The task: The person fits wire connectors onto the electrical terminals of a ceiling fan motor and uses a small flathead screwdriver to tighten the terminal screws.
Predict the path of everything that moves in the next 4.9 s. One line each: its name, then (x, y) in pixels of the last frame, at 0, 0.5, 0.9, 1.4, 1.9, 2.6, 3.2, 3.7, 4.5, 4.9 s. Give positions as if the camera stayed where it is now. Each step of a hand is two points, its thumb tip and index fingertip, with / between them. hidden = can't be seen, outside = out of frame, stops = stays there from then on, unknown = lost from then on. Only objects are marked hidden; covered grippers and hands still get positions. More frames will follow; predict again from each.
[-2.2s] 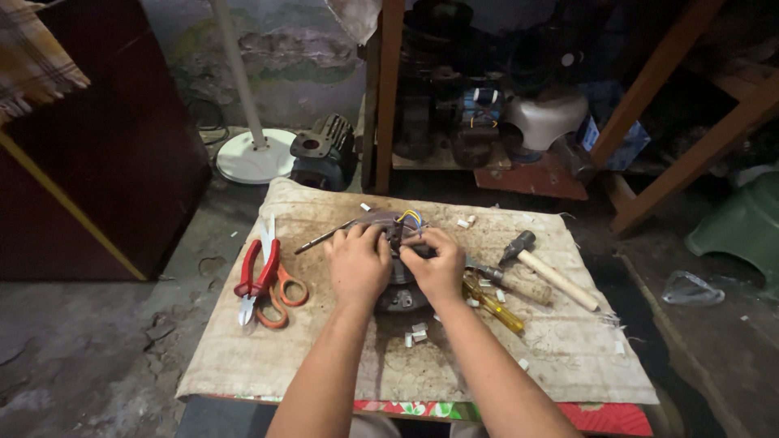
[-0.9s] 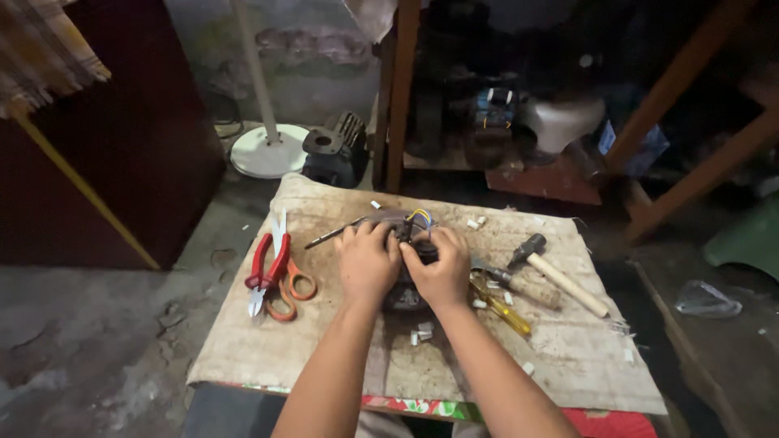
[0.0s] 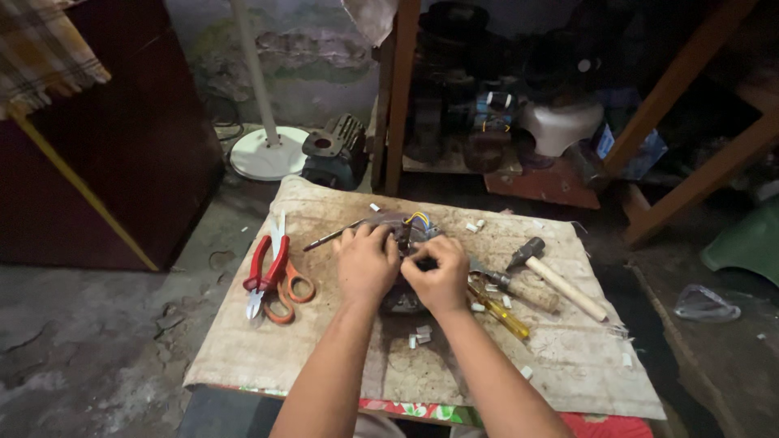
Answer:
small dark piece of sandpaper: (425, 262) (444, 238) (430, 251) (426, 252) (429, 245) (431, 250) (429, 236) (426, 241) (427, 234) (428, 242)
right hand: (410, 257)/(419, 259) (432, 241)/(437, 240) (414, 244)/(423, 240) (410, 250)/(415, 244) (411, 240)/(424, 239) (413, 248)/(421, 246) (413, 235)/(423, 235) (409, 241)/(417, 238) (410, 231)/(420, 228) (409, 239)/(421, 237)

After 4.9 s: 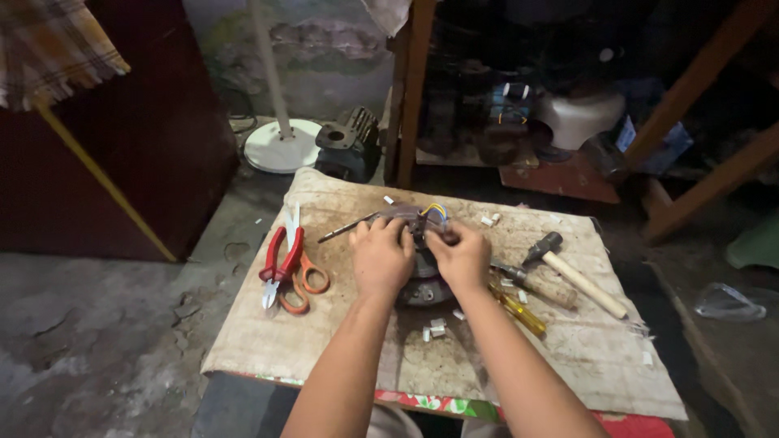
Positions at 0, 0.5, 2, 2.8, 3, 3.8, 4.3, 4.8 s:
small dark piece of sandpaper: (448, 237) (451, 242) (461, 250) (450, 221) (455, 223) (451, 223) (444, 246) (447, 235)
left hand: (406, 232)/(403, 224) (408, 233)/(404, 223) (423, 257)/(414, 220) (417, 255)/(412, 224) (419, 256)/(414, 225) (408, 245)/(400, 227) (398, 241)/(406, 229) (399, 247)/(388, 226)
right hand: (429, 233)/(441, 232) (432, 238)/(441, 238) (444, 243)/(448, 240) (438, 225)/(453, 210) (445, 224)/(457, 208) (437, 220)/(444, 215) (429, 243)/(435, 238) (428, 230)/(435, 225)

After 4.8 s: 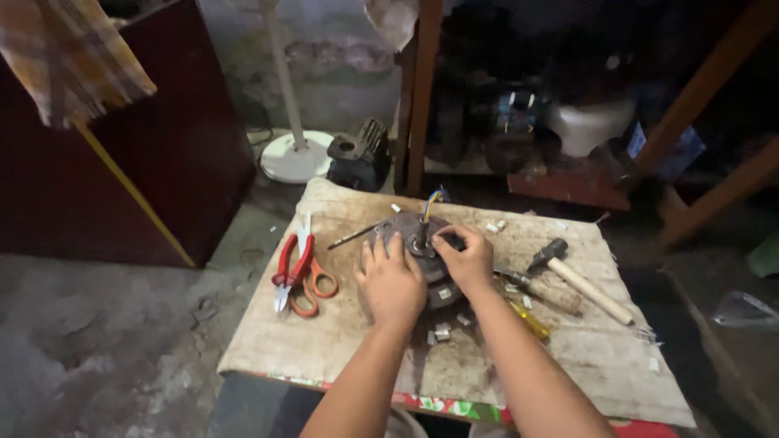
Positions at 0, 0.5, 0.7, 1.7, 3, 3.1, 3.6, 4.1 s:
left hand: (406, 254)/(395, 234) (410, 237)/(399, 227) stops
right hand: (435, 238)/(441, 232) (434, 253)/(442, 251) (432, 255)/(440, 254) (429, 254)/(436, 255) (444, 238)/(451, 244) (431, 249)/(440, 249) (438, 246)/(447, 246) (436, 243)/(445, 245)

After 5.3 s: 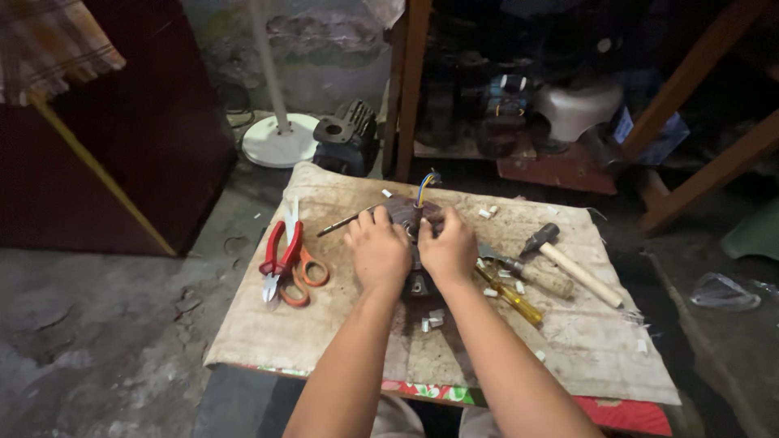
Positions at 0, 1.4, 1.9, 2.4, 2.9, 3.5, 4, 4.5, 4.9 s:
small dark piece of sandpaper: (436, 225) (446, 227) (450, 233) (474, 252) (470, 234) (473, 225) (463, 234) (460, 253) (458, 246)
right hand: (424, 221)/(433, 221) (431, 226)/(441, 226) (427, 235)/(434, 232) (457, 245)/(459, 238) (452, 235)/(455, 221) (482, 214)/(474, 213) (444, 237)/(448, 231) (444, 258)/(446, 251) (444, 244)/(445, 238)

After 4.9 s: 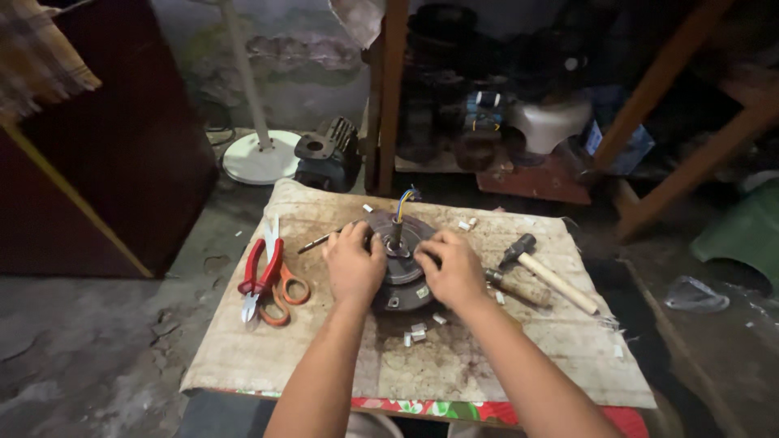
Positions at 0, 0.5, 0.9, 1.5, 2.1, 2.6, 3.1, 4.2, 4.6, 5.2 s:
small dark piece of sandpaper: (432, 258) hidden hidden hidden (491, 245) (473, 260) stops
flat metal file with wooden handle: (508, 283) (508, 283) (508, 283) (508, 283) (508, 283) (500, 273) (519, 238) (486, 257) (487, 263) (480, 254)
left hand: (377, 236)/(369, 231) (377, 238)/(369, 233) (378, 238)/(369, 227) (376, 237)/(368, 232) (376, 236)/(367, 226) (376, 236)/(366, 225) (377, 237)/(369, 230) (383, 234)/(386, 225) stops
right hand: (419, 257)/(420, 251) (414, 236)/(415, 235) (417, 253)/(419, 249) (419, 251)/(422, 248) (483, 257)/(483, 240) (496, 291)/(494, 263) (533, 267)/(525, 245) (506, 295)/(491, 276) (513, 306)/(496, 282) (500, 299)/(462, 263)

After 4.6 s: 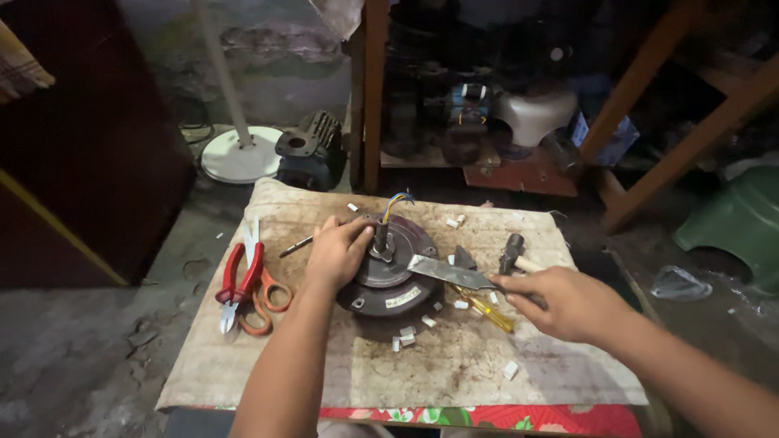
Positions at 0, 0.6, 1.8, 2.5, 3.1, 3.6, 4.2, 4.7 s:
flat metal file with wooden handle: (472, 280) (463, 274) (411, 292) (418, 310) (405, 300) (412, 280) (435, 287) (440, 288)
right hand: (506, 303)/(488, 279) (493, 297)/(453, 260) (494, 298)/(442, 271) (490, 301)/(439, 272) (469, 300)/(451, 274) (467, 302)/(445, 278) (452, 287)/(436, 263) (464, 299)/(437, 269)

